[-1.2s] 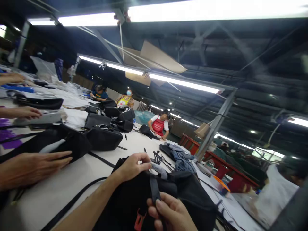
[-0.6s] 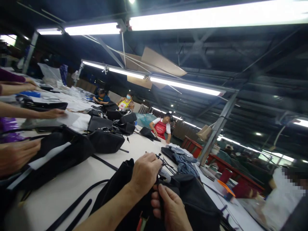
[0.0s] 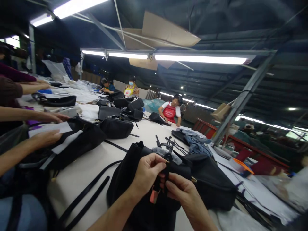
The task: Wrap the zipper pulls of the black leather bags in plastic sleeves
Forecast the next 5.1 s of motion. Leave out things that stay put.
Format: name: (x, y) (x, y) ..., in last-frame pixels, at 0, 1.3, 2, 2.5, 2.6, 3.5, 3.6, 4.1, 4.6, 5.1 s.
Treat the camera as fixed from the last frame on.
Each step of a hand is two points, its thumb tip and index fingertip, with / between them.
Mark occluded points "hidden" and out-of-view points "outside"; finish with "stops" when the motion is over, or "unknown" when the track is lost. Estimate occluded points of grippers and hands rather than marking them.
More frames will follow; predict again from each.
black leather bag with clasp strap: (142, 186) (142, 185) (142, 185) (144, 185) (145, 184) (146, 185) (146, 187) (149, 185) stops
left hand: (167, 164)/(166, 164) (159, 179)/(160, 178) (167, 184)/(163, 179) (165, 183)/(174, 184) (162, 179)/(169, 187) (164, 163)/(167, 166) (165, 175)/(164, 177) (169, 180)/(166, 192) (167, 180)/(166, 189) (166, 179)/(164, 187)
right hand: (164, 180)/(160, 176) (166, 177)/(170, 174) (165, 181)/(169, 171) (165, 185)/(174, 179) (163, 185)/(173, 179) (151, 203)/(161, 202) (150, 208)/(159, 206) (159, 226)/(159, 222) unknown

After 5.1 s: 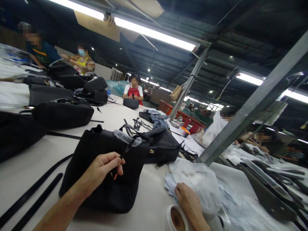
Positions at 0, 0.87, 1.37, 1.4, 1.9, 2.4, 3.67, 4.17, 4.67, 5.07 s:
black leather bag with clasp strap: (107, 168) (104, 170) (104, 173) (104, 173) (102, 173) (102, 172) (95, 176) (80, 185) (87, 178) (91, 175)
translucent plastic sleeve: hidden hidden (178, 186) (178, 186) (178, 180) hidden (137, 186) (129, 186) (118, 187) (113, 189)
left hand: (124, 158)/(124, 165) (122, 159)/(118, 164) (121, 160)/(117, 166) (122, 160)/(118, 166) (121, 160)/(116, 166) (130, 163)/(132, 166) (126, 172)/(126, 178) (114, 180)/(112, 183) (117, 175)/(113, 181) (113, 181)/(108, 166)
right hand: (178, 189)/(177, 195) (175, 190)/(175, 197) (180, 185)/(182, 189) (180, 186)/(181, 189) (181, 181)/(182, 183) unknown

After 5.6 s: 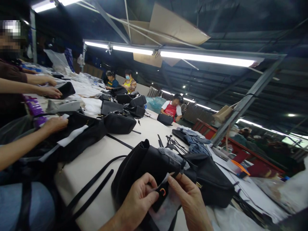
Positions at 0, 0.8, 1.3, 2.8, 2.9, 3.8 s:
black leather bag with clasp strap: (147, 178) (146, 177) (147, 179) (152, 181) stops
translucent plastic sleeve: (166, 203) (163, 200) (166, 196) (179, 200) (179, 201) (184, 206)
left hand: (164, 192)/(156, 189) (159, 192)/(154, 195) (161, 210)/(156, 211) (177, 198)/(179, 196) (178, 199)/(178, 197) (186, 200)/(187, 201)
right hand: (169, 176)/(167, 180) (159, 187)/(161, 178) (162, 180)/(163, 177) unknown

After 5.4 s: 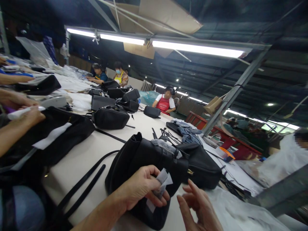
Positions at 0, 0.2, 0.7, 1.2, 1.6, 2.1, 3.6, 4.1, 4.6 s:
translucent plastic sleeve: (160, 186) (159, 188) (159, 185) (160, 189) (159, 188) (161, 181) (161, 177) (164, 178) (164, 177)
left hand: (164, 188)/(165, 182) (168, 188)/(165, 184) (167, 182)/(165, 187) (165, 179)/(164, 191) (165, 184)/(164, 189) (161, 181)/(164, 187) (164, 181)/(165, 180) (165, 178)/(164, 182) (168, 177)/(163, 182)
right hand: (179, 199)/(187, 183) (174, 185)/(166, 181) (166, 179)/(163, 182) (161, 170)/(168, 179) (163, 174)/(168, 166) (165, 171)/(170, 166) (166, 173)/(170, 160) (168, 178)/(174, 173) (169, 176)/(173, 166)

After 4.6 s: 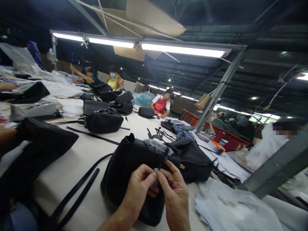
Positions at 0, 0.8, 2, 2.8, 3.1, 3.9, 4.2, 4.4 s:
black leather bag with clasp strap: (137, 176) (140, 165) (137, 172) (135, 168) stops
translucent plastic sleeve: (157, 173) (160, 169) (155, 168) (151, 173) (151, 173) (146, 173) (149, 175) (148, 173)
left hand: (160, 172)/(156, 178) (162, 168)/(159, 169) (157, 169)/(160, 175) (155, 173)/(158, 169) (156, 168)/(155, 175) (152, 170)/(147, 168) (152, 172)/(154, 173) (151, 171)/(155, 174)
right hand: (161, 171)/(166, 162) outside (171, 188)/(170, 199) (154, 168)/(159, 180) (155, 172)/(157, 181) (151, 168)/(154, 177) (153, 166)/(161, 175) (155, 164)/(158, 176)

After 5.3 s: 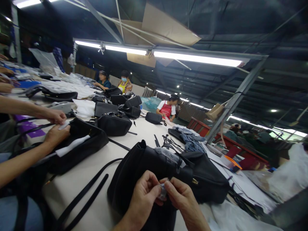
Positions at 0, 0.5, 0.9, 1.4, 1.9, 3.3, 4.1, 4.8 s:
black leather bag with clasp strap: (146, 181) (147, 182) (148, 182) (148, 192) (149, 188) (154, 186) (153, 187) (149, 179)
translucent plastic sleeve: (163, 192) (163, 202) (161, 197) (161, 197) (166, 194) (176, 201) (171, 202) (171, 200)
left hand: (165, 185)/(157, 187) (166, 195)/(162, 190) (154, 195)/(151, 208) (146, 196)/(147, 200) (159, 190)/(162, 191) (174, 204)/(172, 206) (172, 212)/(170, 212) (167, 205)/(163, 199)
right hand: (165, 180)/(160, 189) (165, 187)/(163, 193) (195, 161)/(189, 158) (177, 153)/(178, 157) (160, 210)/(171, 200) (173, 229)/(169, 221) outside unknown

